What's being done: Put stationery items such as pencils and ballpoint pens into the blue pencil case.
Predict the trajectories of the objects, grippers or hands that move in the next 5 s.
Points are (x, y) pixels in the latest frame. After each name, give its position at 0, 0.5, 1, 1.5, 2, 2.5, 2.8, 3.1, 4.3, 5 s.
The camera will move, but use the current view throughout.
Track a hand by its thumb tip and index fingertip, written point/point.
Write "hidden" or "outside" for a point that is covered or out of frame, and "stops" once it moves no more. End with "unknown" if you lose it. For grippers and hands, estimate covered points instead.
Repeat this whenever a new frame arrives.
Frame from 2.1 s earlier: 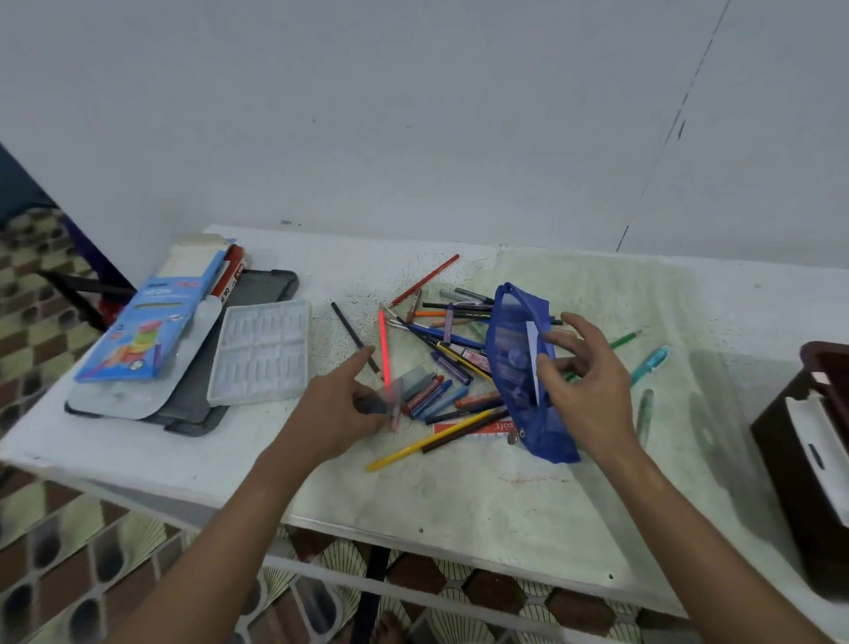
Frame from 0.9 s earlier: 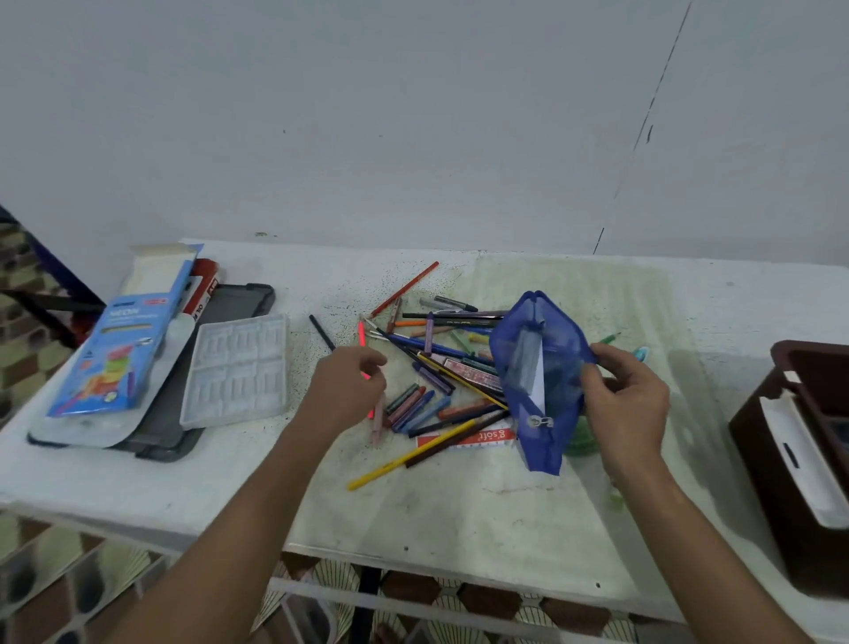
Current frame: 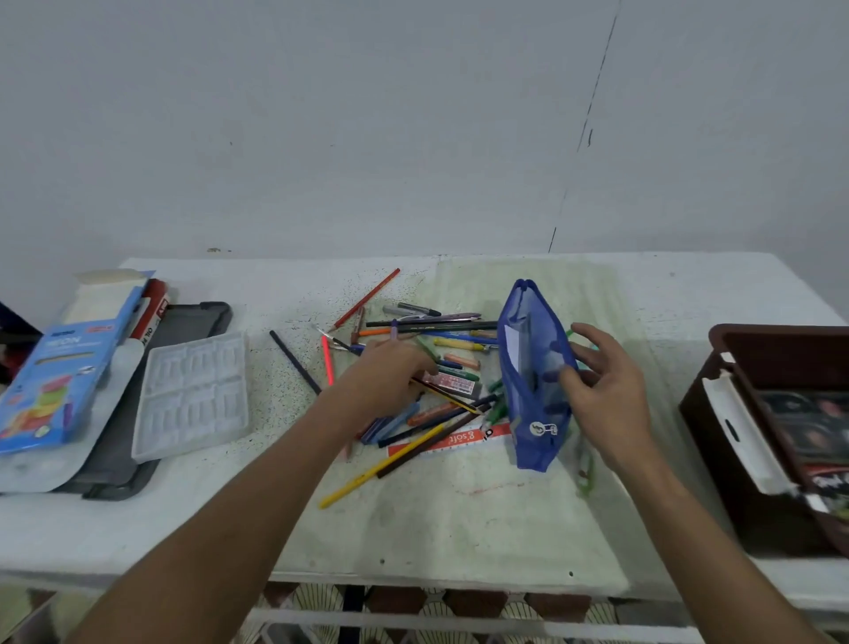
blue mesh pencil case: (535, 372) (532, 380) (532, 380) (534, 380) (528, 378) (529, 386) (535, 383) (554, 364) (661, 315) (610, 339)
yellow-black pencil and pink lead case: (451, 389) (462, 381) (460, 382) (464, 373) (501, 330) (513, 370) (621, 423) stops
green ballpoint pen: (584, 467) (584, 467) (584, 467) (584, 467) (584, 467) (584, 467) (584, 467) (584, 467) (584, 467) (528, 299)
thin black paintbrush: (345, 345) (301, 400) (397, 362) stops
left hand: (418, 381)/(440, 364) (436, 377)/(454, 346) (430, 387)/(447, 371) (443, 380)/(450, 363) (483, 335)/(481, 341) (525, 330)/(489, 351) (492, 334)/(490, 331) (506, 338)/(520, 329) (604, 415)/(565, 354) (510, 317)/(504, 340)
right hand: (558, 364)/(567, 326) (553, 371)/(568, 331) (553, 370)/(568, 330) (553, 369)/(570, 331) (550, 363)/(549, 337) (552, 368)/(546, 340) (572, 363)/(565, 337) (598, 348)/(587, 317) (733, 306)/(728, 268) (675, 316)/(663, 280)

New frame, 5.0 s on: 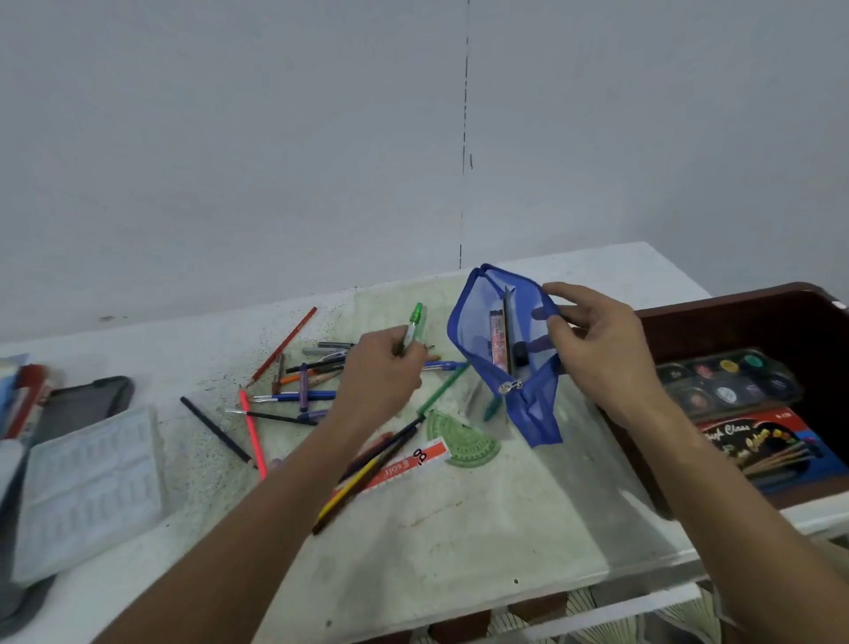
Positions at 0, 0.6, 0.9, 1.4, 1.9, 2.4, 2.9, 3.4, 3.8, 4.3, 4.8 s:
blue mesh pencil case: (508, 348) (500, 407) (513, 415) (547, 454) (576, 493) (532, 462) (534, 424) (531, 424) (526, 421) (488, 403) (499, 405)
green ballpoint pen: (413, 329) (479, 391) (525, 425) (525, 425) (525, 425) (525, 425) (525, 425) (525, 425) (525, 425) (525, 425) hidden
turquoise pen: (492, 408) hidden hidden hidden (557, 389) (458, 348) (461, 419) (465, 419) (457, 407) (396, 314) (465, 354)
green protractor: (463, 440) (463, 440) (463, 440) (463, 440) (463, 440) (463, 440) (463, 440) (463, 440) (458, 434) (413, 344) (477, 391)
left hand: (416, 343)/(414, 366) (482, 373)/(459, 370) (452, 353)/(460, 351) (504, 396)/(505, 371) (537, 408)/(545, 362) (445, 369)/(440, 326) (446, 428)/(461, 373) (466, 467)/(467, 380) (454, 435)/(463, 376) (400, 330)/(384, 299) (477, 367)/(446, 333)
right hand: (557, 317)/(540, 287) (534, 386)/(524, 356) (559, 401)/(552, 370) (595, 462)/(597, 421) (639, 501)/(648, 460) (584, 456)/(579, 425) (556, 404)/(554, 382) (557, 410)/(556, 384) (547, 402)/(544, 377) (523, 386)/(522, 358) (534, 387)/(542, 355)

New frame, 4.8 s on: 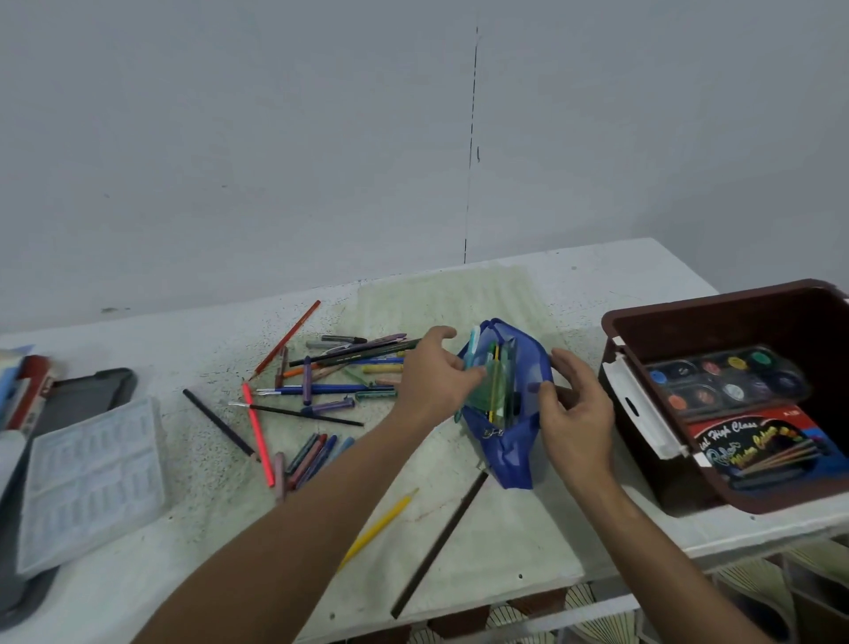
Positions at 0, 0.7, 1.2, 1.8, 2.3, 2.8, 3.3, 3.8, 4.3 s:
blue mesh pencil case: (505, 400) (500, 397) (511, 391) (513, 390) (522, 391) (517, 389) stops
turquoise pen: (472, 348) (516, 374) (516, 374) (516, 374) (516, 374) (516, 374) (516, 374) (516, 374) hidden
red and white ruler: (420, 462) (420, 462) (411, 435) (435, 366) (453, 359) (446, 335) (472, 361) (503, 393) (520, 380)
brown colored pencil: (440, 542) (440, 542) (419, 456) (384, 470) stops
yellow colored pencil: (378, 528) (336, 601) (349, 549) (367, 471) stops
left hand: (484, 362)/(453, 327) (467, 550)/(445, 439) (400, 459)/(404, 406) (426, 375)/(424, 325) (448, 380)/(451, 331) (440, 354)/(436, 311) (498, 348)/(467, 320) (501, 362)/(476, 315) (507, 376)/(490, 326)
right hand: (542, 383)/(550, 350) (542, 385)/(546, 353) (560, 383)/(558, 348) (544, 376)/(540, 342) (553, 378)/(551, 343) (542, 378)/(548, 338) stops

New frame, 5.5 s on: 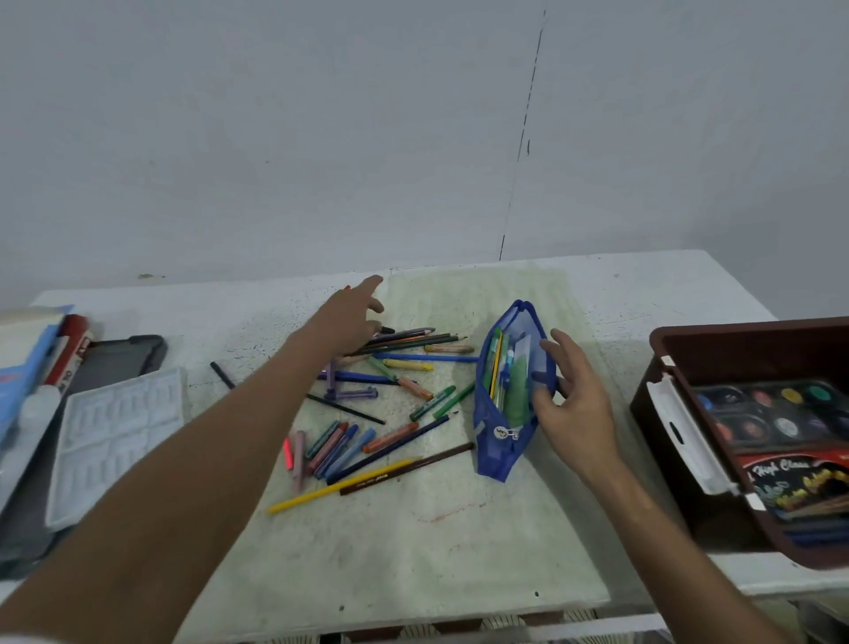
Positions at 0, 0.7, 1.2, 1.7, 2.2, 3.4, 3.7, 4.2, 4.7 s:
blue mesh pencil case: (512, 386) (504, 385) (502, 385) (485, 388) (491, 393) (513, 389) (516, 381) (680, 324) outside
purple pen: (403, 333) (404, 343) (406, 346) (427, 358) (476, 371) hidden hidden hidden hidden
left hand: (379, 325)/(381, 280) (380, 339)/(403, 307) (391, 357)/(406, 314) (449, 347)/(426, 293) (486, 369)/(468, 321) (503, 351)/(506, 294) (432, 296)/(437, 265) (571, 300)/(551, 260) (824, 391)/(735, 256)
right hand: (537, 387)/(548, 333) (528, 381)/(539, 329) (526, 381)/(539, 330) (510, 378)/(524, 325) (512, 380)/(535, 329) (543, 419)/(629, 369) (590, 395)/(673, 352) (824, 275)/outside outside

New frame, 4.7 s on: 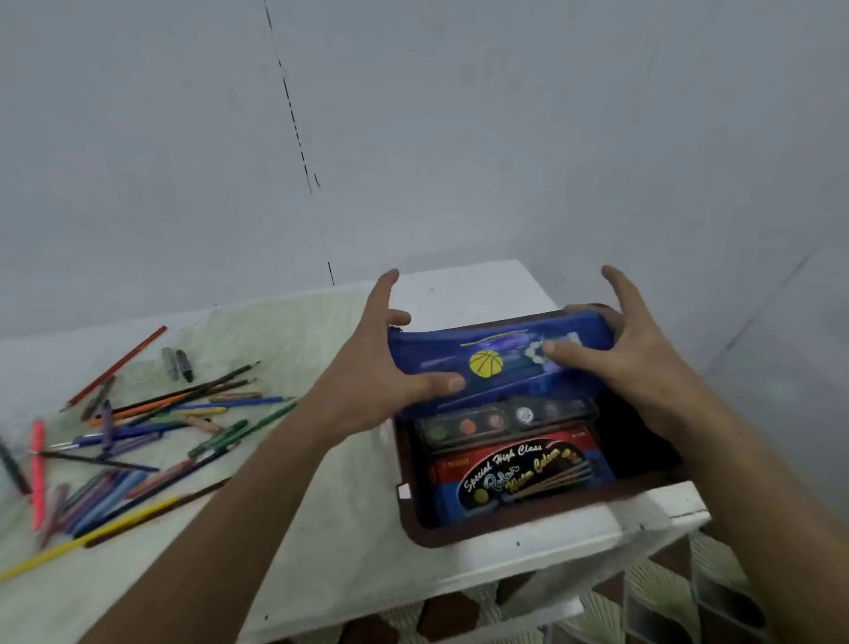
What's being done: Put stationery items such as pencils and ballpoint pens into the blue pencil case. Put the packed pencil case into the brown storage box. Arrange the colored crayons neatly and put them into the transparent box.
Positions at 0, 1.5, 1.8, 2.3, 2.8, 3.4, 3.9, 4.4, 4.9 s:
blue mesh pencil case: (501, 359) (526, 443) (526, 441) (525, 440) (532, 462) (527, 459) (535, 453) stops
left hand: (462, 381)/(400, 269) (498, 420)/(502, 359) (516, 455)/(521, 376) (510, 475)/(516, 380) (509, 473)/(509, 416) (508, 481)/(509, 392) (443, 373)/(435, 332) outside outside
right hand: (538, 351)/(594, 264) (563, 442)/(532, 351) (563, 451)/(526, 360) (561, 454)/(524, 372) (573, 465)/(529, 371) (559, 455)/(533, 366) (496, 394)/(474, 343) outside outside

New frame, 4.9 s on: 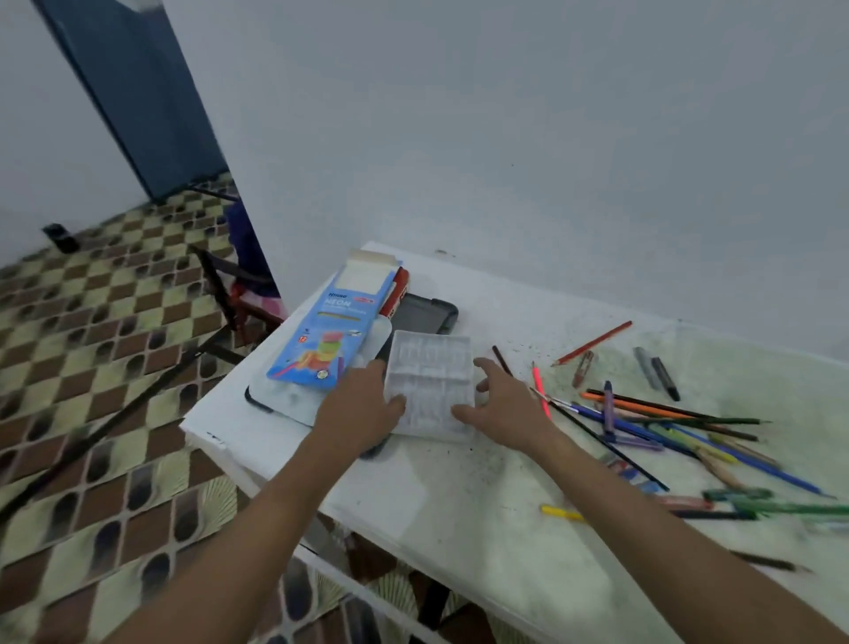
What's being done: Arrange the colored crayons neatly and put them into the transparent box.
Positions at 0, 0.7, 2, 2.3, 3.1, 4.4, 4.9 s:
translucent crayon tray: (431, 384) (634, 495) (716, 589) (731, 600) stops
pair of green crayons: (738, 495) (738, 495) (738, 495) (744, 492) (761, 483) (652, 514) (647, 514)
left hand: (403, 393)/(385, 379) (611, 517)/(608, 441) (647, 539)/(620, 527) (636, 478)/(600, 433) (582, 426)/(586, 406) (638, 506)/(642, 503) (645, 516)/(670, 474)
right hand: (453, 407)/(469, 362) (697, 581)/(724, 513) (743, 626)/(751, 569) (723, 520)/(746, 470) (744, 489)/(751, 448) (664, 512)/(674, 454) (648, 520)/(653, 459)

